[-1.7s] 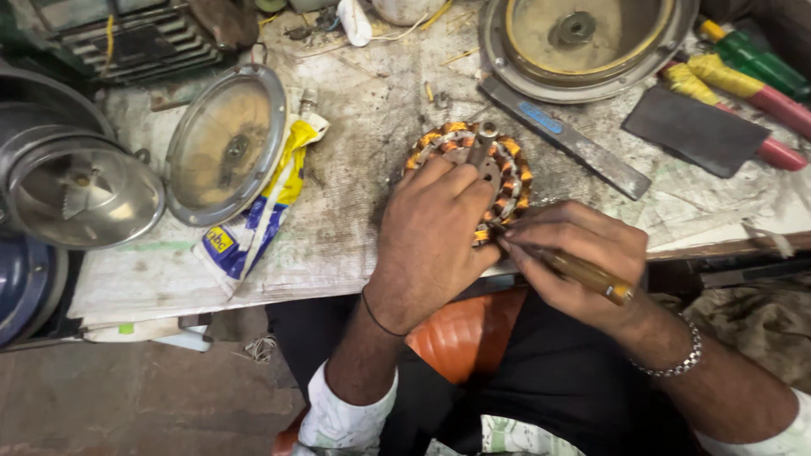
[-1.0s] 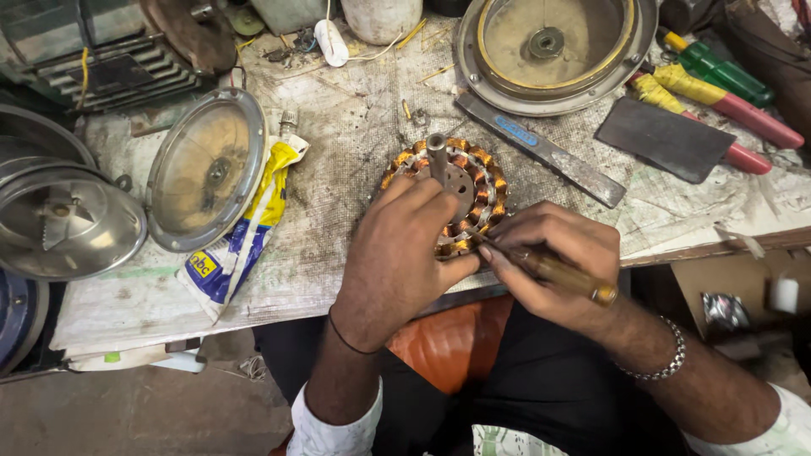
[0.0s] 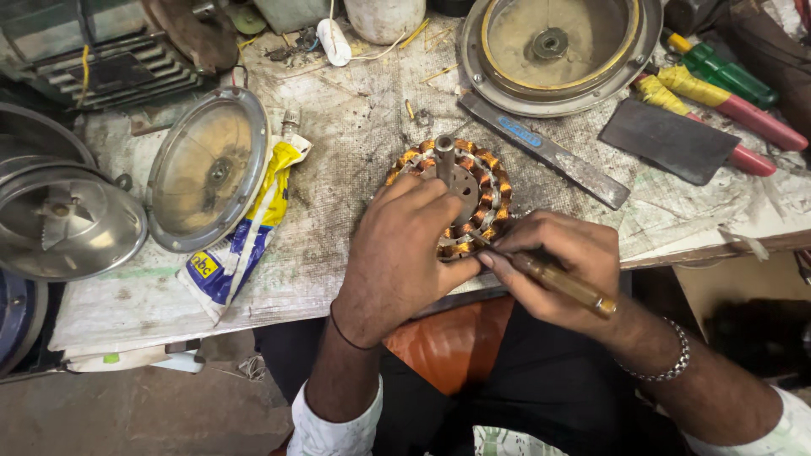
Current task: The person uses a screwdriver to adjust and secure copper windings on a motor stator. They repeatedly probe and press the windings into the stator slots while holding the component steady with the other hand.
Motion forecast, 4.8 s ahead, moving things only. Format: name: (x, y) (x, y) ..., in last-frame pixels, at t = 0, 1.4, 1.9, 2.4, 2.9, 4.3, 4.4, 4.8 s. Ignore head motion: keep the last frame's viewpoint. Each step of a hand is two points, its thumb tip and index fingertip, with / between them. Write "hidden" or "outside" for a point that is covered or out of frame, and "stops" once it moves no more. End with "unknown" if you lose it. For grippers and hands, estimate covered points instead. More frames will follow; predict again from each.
amber-handled screwdriver: (551, 276) (541, 295) (554, 291) (563, 261) (564, 273) (543, 299) (543, 299) (548, 294)
left hand: (478, 264)/(463, 209) (472, 258)/(462, 224) (478, 258)/(464, 217) (483, 259)/(467, 215) (485, 257)/(467, 213) (473, 261)/(455, 222) stops
right hand: (484, 258)/(504, 251) (486, 261)/(492, 247) (498, 258)/(503, 247) (507, 248)/(506, 235) (506, 255)/(509, 241) (493, 262)/(493, 248) (489, 261)/(490, 249) (488, 255)/(491, 245)

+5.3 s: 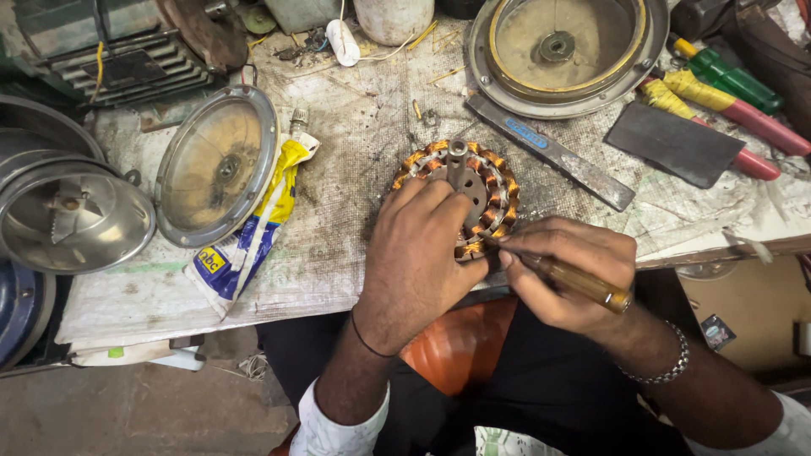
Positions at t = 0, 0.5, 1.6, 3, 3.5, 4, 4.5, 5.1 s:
amber-handled screwdriver: (565, 276) (570, 266) (547, 307) (541, 311) (562, 283) (575, 239) (580, 279) (560, 289)
left hand: (486, 262)/(463, 223) (483, 264)/(461, 226) (473, 263)/(461, 219) (474, 257)/(462, 226) (484, 262)/(463, 220) (492, 263)/(469, 220) (468, 273)/(454, 222) (486, 263)/(462, 221)
right hand: (508, 254)/(511, 241) (512, 251)/(508, 240) (499, 263)/(496, 249) (492, 266)/(490, 251) (510, 255)/(507, 240) (519, 241)/(515, 231) (518, 255)/(525, 245) (500, 260)/(505, 251)

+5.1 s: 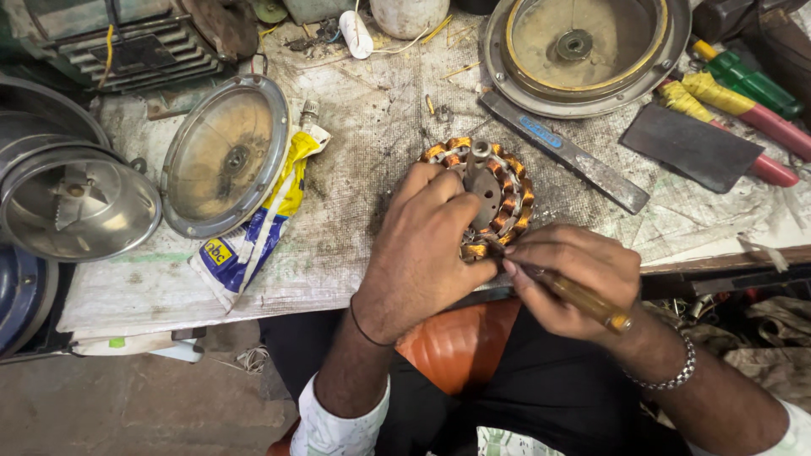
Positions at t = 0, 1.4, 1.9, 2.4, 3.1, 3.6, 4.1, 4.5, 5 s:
amber-handled screwdriver: (568, 291) (543, 299) (601, 249) (604, 222) (596, 180) (579, 174) (552, 159) (575, 174) (575, 174)
left hand: (493, 262)/(470, 219) (479, 255)/(485, 220) (469, 267)/(458, 196) (462, 158)/(483, 123) (478, 176)/(481, 143) (491, 184)/(478, 147) (422, 193)/(426, 139) (430, 193)/(414, 159) (490, 287)/(475, 233)
right hand: (507, 260)/(513, 251) (512, 266)/(512, 249) (543, 234)/(559, 223) (585, 212)/(594, 182) (584, 185)/(604, 159) (562, 186)/(577, 152) (552, 198)/(558, 179) (501, 278)/(504, 232) (505, 272)/(499, 241)

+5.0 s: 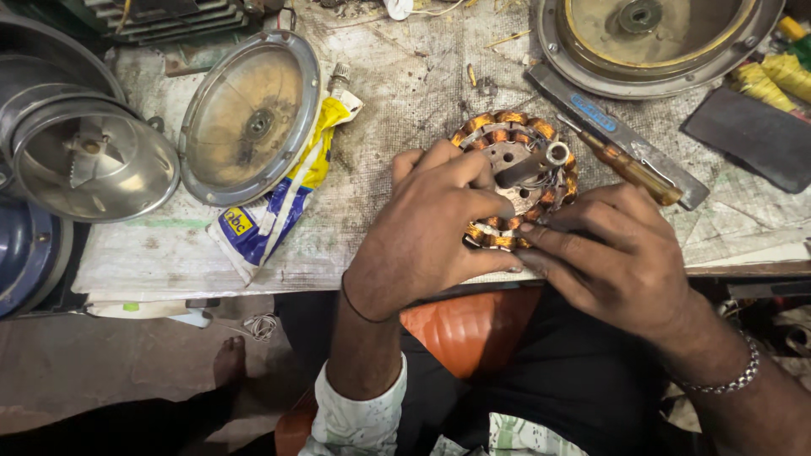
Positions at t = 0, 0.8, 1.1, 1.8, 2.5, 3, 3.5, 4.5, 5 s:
amber-handled screwdriver: (623, 163) (623, 163) (623, 163) (623, 163) (623, 163) (629, 153) (680, 186) (625, 225) (624, 210)
left hand: (516, 277)/(505, 219) (503, 265)/(504, 234) (499, 263)/(501, 238) (499, 260)/(493, 242) (486, 258)/(501, 235) (484, 250)/(493, 232) (479, 237)/(492, 217) (492, 248)/(507, 228) (490, 248)/(510, 234)
right hand: (531, 262)/(529, 230) (534, 263)/(538, 233) (529, 264)/(530, 233) (521, 266)/(526, 232) (599, 202)/(615, 164) (628, 168)/(651, 141) (651, 247)/(655, 168) (587, 237)/(618, 182) (593, 228)/(616, 191)

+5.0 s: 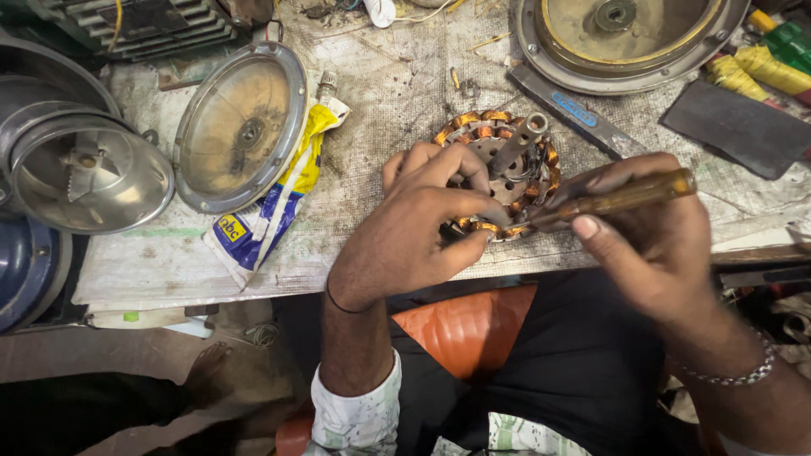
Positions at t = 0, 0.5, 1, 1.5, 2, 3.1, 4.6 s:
amber-handled screwdriver: (608, 203) (604, 212) (612, 224) (628, 211) (625, 204) (638, 182) (638, 187)
left hand: (482, 246)/(501, 231) (474, 246)/(499, 230) (488, 260)/(493, 235) (490, 255)/(483, 240) (493, 260)/(486, 246) (506, 245)/(493, 223) (483, 240)/(479, 221)
right hand: (583, 223)/(603, 185) (599, 230)/(611, 211) (608, 241)/(620, 228) (622, 227)/(632, 210) (609, 215)/(642, 186) (625, 185)/(647, 164) (625, 190)/(640, 171)

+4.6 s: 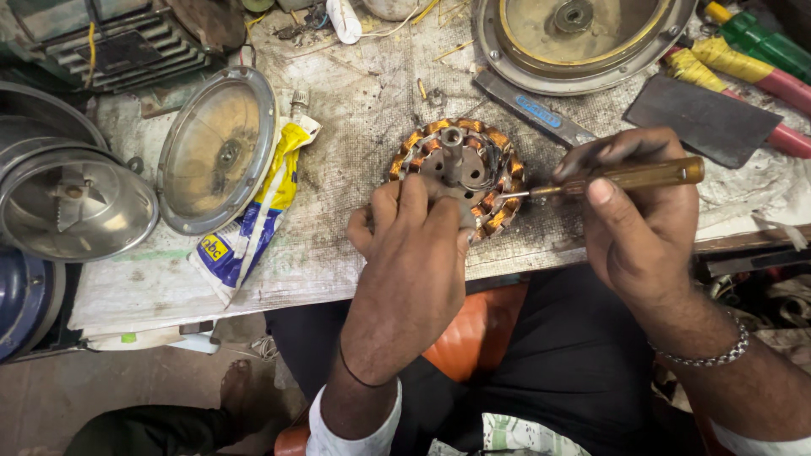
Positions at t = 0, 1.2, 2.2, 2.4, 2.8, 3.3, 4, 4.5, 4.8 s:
amber-handled screwdriver: (606, 182) (600, 192) (594, 194) (593, 195) (592, 197) (590, 196) (589, 195) (591, 191) (590, 197)
left hand: (464, 243)/(458, 224) (467, 242)/(475, 209) (476, 250)/(479, 207) (478, 246)/(480, 207) (479, 245)/(483, 213) (476, 242)/(479, 216) (463, 253)/(470, 219) stops
right hand: (597, 186)/(611, 166) (601, 198)/(596, 182) (594, 201)/(595, 185) (593, 200)/(594, 185) (592, 202)/(592, 188) (591, 204)/(592, 186) (591, 202)/(593, 181) (578, 200)/(595, 174) (552, 214)/(585, 175)

